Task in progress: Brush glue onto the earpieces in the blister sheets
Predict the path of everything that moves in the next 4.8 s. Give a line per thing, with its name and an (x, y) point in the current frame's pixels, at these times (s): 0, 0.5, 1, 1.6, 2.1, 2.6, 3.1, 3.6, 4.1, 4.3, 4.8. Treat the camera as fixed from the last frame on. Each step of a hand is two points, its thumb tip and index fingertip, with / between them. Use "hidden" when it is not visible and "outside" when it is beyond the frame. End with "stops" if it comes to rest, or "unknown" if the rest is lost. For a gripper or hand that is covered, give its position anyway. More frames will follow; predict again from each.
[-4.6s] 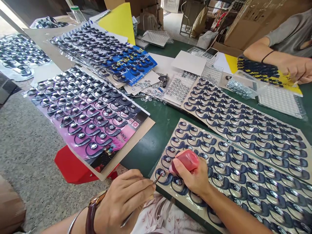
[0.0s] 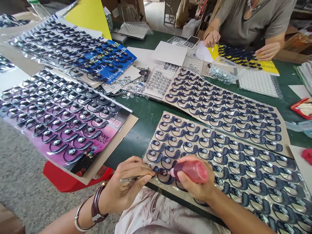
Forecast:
red glue squeeze bottle: (191, 171) (189, 164) (197, 144) (191, 152) (190, 151) (191, 145) (191, 148) (189, 147) (191, 148) (190, 148) (190, 154)
thin metal applicator tool: (137, 177) (138, 182) (158, 176) (165, 164) (166, 164) (164, 164) (164, 164) (164, 165) (164, 165) (163, 163) (146, 160)
left hand: (147, 177)/(156, 177) (148, 180)/(157, 180) (147, 186)/(165, 184) (157, 179)/(167, 174) (155, 184)/(166, 177) (152, 180)/(164, 177) (156, 188)/(166, 176) (152, 183)/(165, 176) (153, 179)/(167, 173) (152, 175)/(168, 171) (155, 161)/(164, 159)
right hand: (178, 172)/(179, 165) (179, 163)/(180, 160) (192, 154)/(187, 142) (179, 154)/(180, 148) (177, 153)/(179, 148) (183, 147)/(183, 143) (182, 148)/(181, 148) (179, 148)/(180, 146) (181, 147)/(182, 152) (181, 149)/(181, 151) (178, 155)/(179, 151)

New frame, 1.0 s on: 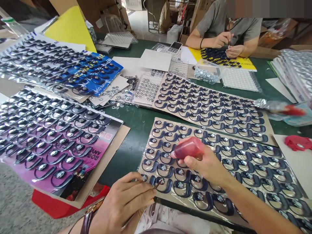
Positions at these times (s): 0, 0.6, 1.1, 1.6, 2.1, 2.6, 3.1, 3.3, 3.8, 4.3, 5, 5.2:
red glue squeeze bottle: (188, 149) (184, 157) (183, 157) (183, 150) (184, 153) (182, 152) (184, 153) (183, 154) (183, 160) (190, 147) (184, 145) (183, 145)
thin metal applicator tool: (153, 189) (159, 174) (160, 173) (160, 173) (158, 175) (159, 175) (159, 175) (157, 174) (140, 174) (141, 180) (162, 162) (162, 160)
left hand: (143, 201)/(160, 196) (152, 193)/(163, 184) (150, 198)/(162, 188) (148, 194)/(161, 188) (151, 202)/(161, 186) (148, 197)/(161, 186) (148, 192)/(162, 184) (147, 188)/(163, 181) (149, 172)/(158, 170) (151, 177)/(161, 175) (157, 176)/(166, 169) (156, 176)/(166, 170)
right hand: (184, 161)/(179, 148) (173, 161)/(173, 155) (171, 160)/(172, 155) (176, 153)/(175, 149) (175, 154)/(175, 154) (173, 155)/(174, 152) (175, 154)/(176, 159) (174, 155)/(175, 158) (172, 163)/(173, 158) (185, 154)/(181, 150) (174, 150)/(175, 143) (173, 149)/(173, 145)

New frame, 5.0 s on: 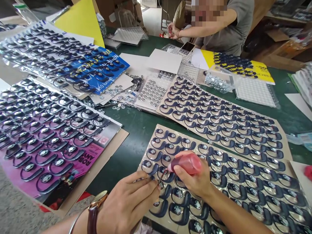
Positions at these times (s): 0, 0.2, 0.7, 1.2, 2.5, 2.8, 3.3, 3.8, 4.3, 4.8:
red glue squeeze bottle: (186, 164) (185, 164) (187, 162) (188, 161) (191, 162) (189, 162) (186, 179) (196, 147) (187, 149) (188, 149)
thin metal applicator tool: (159, 183) (160, 181) (160, 181) (160, 180) (155, 177) (155, 176) (141, 174) (158, 173) (164, 167) (164, 167)
left hand: (151, 203)/(163, 193) (151, 204)/(162, 193) (148, 203)/(161, 194) (146, 202)/(161, 193) (146, 187)/(163, 183) (149, 183)/(162, 180) (151, 174)/(159, 175) (150, 184)/(166, 179) (157, 187)/(167, 177) (156, 185)/(166, 177)
right hand: (175, 168)/(176, 160) (174, 168)/(174, 162) (176, 163)/(178, 162) (177, 162)/(179, 159) (180, 161)/(180, 161) (178, 163)/(179, 163) (168, 185)/(175, 168) (185, 148)/(187, 144) (177, 152)/(178, 148) (178, 151)/(180, 147)

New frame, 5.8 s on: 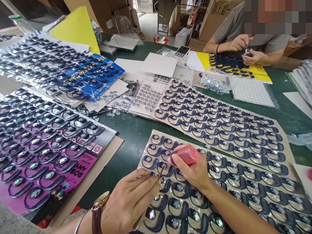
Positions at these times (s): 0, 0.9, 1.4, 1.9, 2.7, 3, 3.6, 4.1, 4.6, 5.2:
red glue squeeze bottle: (185, 155) (186, 157) (183, 164) (193, 141) (186, 144) (187, 143) (188, 143) (190, 143) (188, 146) (194, 130)
thin metal applicator tool: (159, 176) (151, 176) (139, 171) (162, 163) (165, 161) (165, 159) (166, 159) (163, 158) (150, 154) (159, 156)
left hand: (148, 198)/(161, 187) (149, 179)/(160, 177) (150, 171)/(156, 172) (155, 179)/(167, 171) (161, 183)/(168, 174) (162, 181)/(169, 173) (161, 181)/(169, 172) (154, 170)/(169, 167) (158, 154)/(165, 154) (156, 161)/(168, 160)
right hand: (174, 157)/(176, 154) (175, 157)/(176, 158) (168, 169)/(173, 161) (181, 143)/(183, 139) (175, 145)/(177, 142) (176, 145)/(179, 142) (178, 143)/(179, 142) (180, 142)/(181, 145) (177, 147)/(179, 145) (182, 135)/(184, 131)

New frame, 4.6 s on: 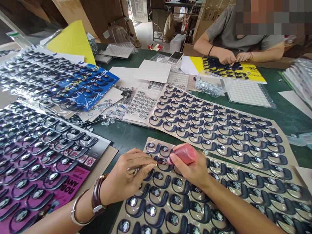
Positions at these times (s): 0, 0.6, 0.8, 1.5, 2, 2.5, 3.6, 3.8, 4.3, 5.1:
red glue squeeze bottle: (184, 155) (188, 138) (186, 137) (182, 138) (183, 137) (184, 136) (183, 139) (193, 131) (204, 144) (202, 145)
thin metal applicator tool: (143, 166) (153, 168) (160, 157) (162, 157) (163, 155) (162, 155) (144, 150) (148, 158) (181, 159) (183, 158)
left hand: (152, 166)/(159, 166) (150, 174)/(162, 172) (152, 170)/(164, 164) (160, 178)/(167, 168) (160, 175)/(167, 168) (159, 173)/(167, 167) (153, 150)/(159, 149) (154, 156)/(164, 155) (180, 174)/(186, 170) (179, 175)/(187, 171)
right hand: (172, 157)/(174, 154) (177, 144)/(179, 139) (176, 137)/(177, 136) (172, 138)/(174, 138) (174, 137)/(175, 138) (175, 136)/(176, 139) (173, 140)/(175, 139) (184, 134)/(184, 136) (195, 144)/(195, 143) (193, 145)/(194, 143)

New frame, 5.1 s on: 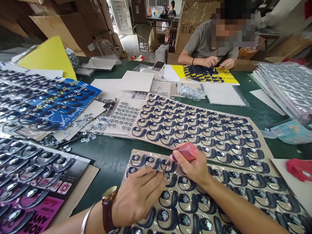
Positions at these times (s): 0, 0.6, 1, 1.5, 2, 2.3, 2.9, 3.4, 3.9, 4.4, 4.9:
red glue squeeze bottle: (185, 153) (186, 152) (188, 150) (187, 151) (187, 152) (186, 155) (193, 152) (188, 165) (185, 165) (188, 163) (188, 162)
thin metal applicator tool: (165, 171) (164, 171) (164, 171) (162, 170) (154, 174) (145, 166) (159, 175) (162, 187) stops
left hand: (159, 191)/(169, 184) (158, 190)/(170, 184) (159, 191)/(169, 184) (154, 186)/(168, 180) (155, 174)/(166, 172) (156, 166)/(162, 165) (150, 185)/(165, 184) (153, 215)/(165, 201) (156, 221)/(167, 205) (156, 220)/(167, 205) (157, 217)/(168, 205)
right hand: (176, 154)/(177, 151) (177, 152)/(178, 151) (179, 150)/(180, 152) (179, 150)/(179, 156) (178, 151)/(178, 155) (176, 155)/(176, 155) (184, 150)/(184, 152) (178, 166)/(178, 162) (175, 169)/(176, 165) (177, 164)/(179, 162) (177, 163)/(179, 164)

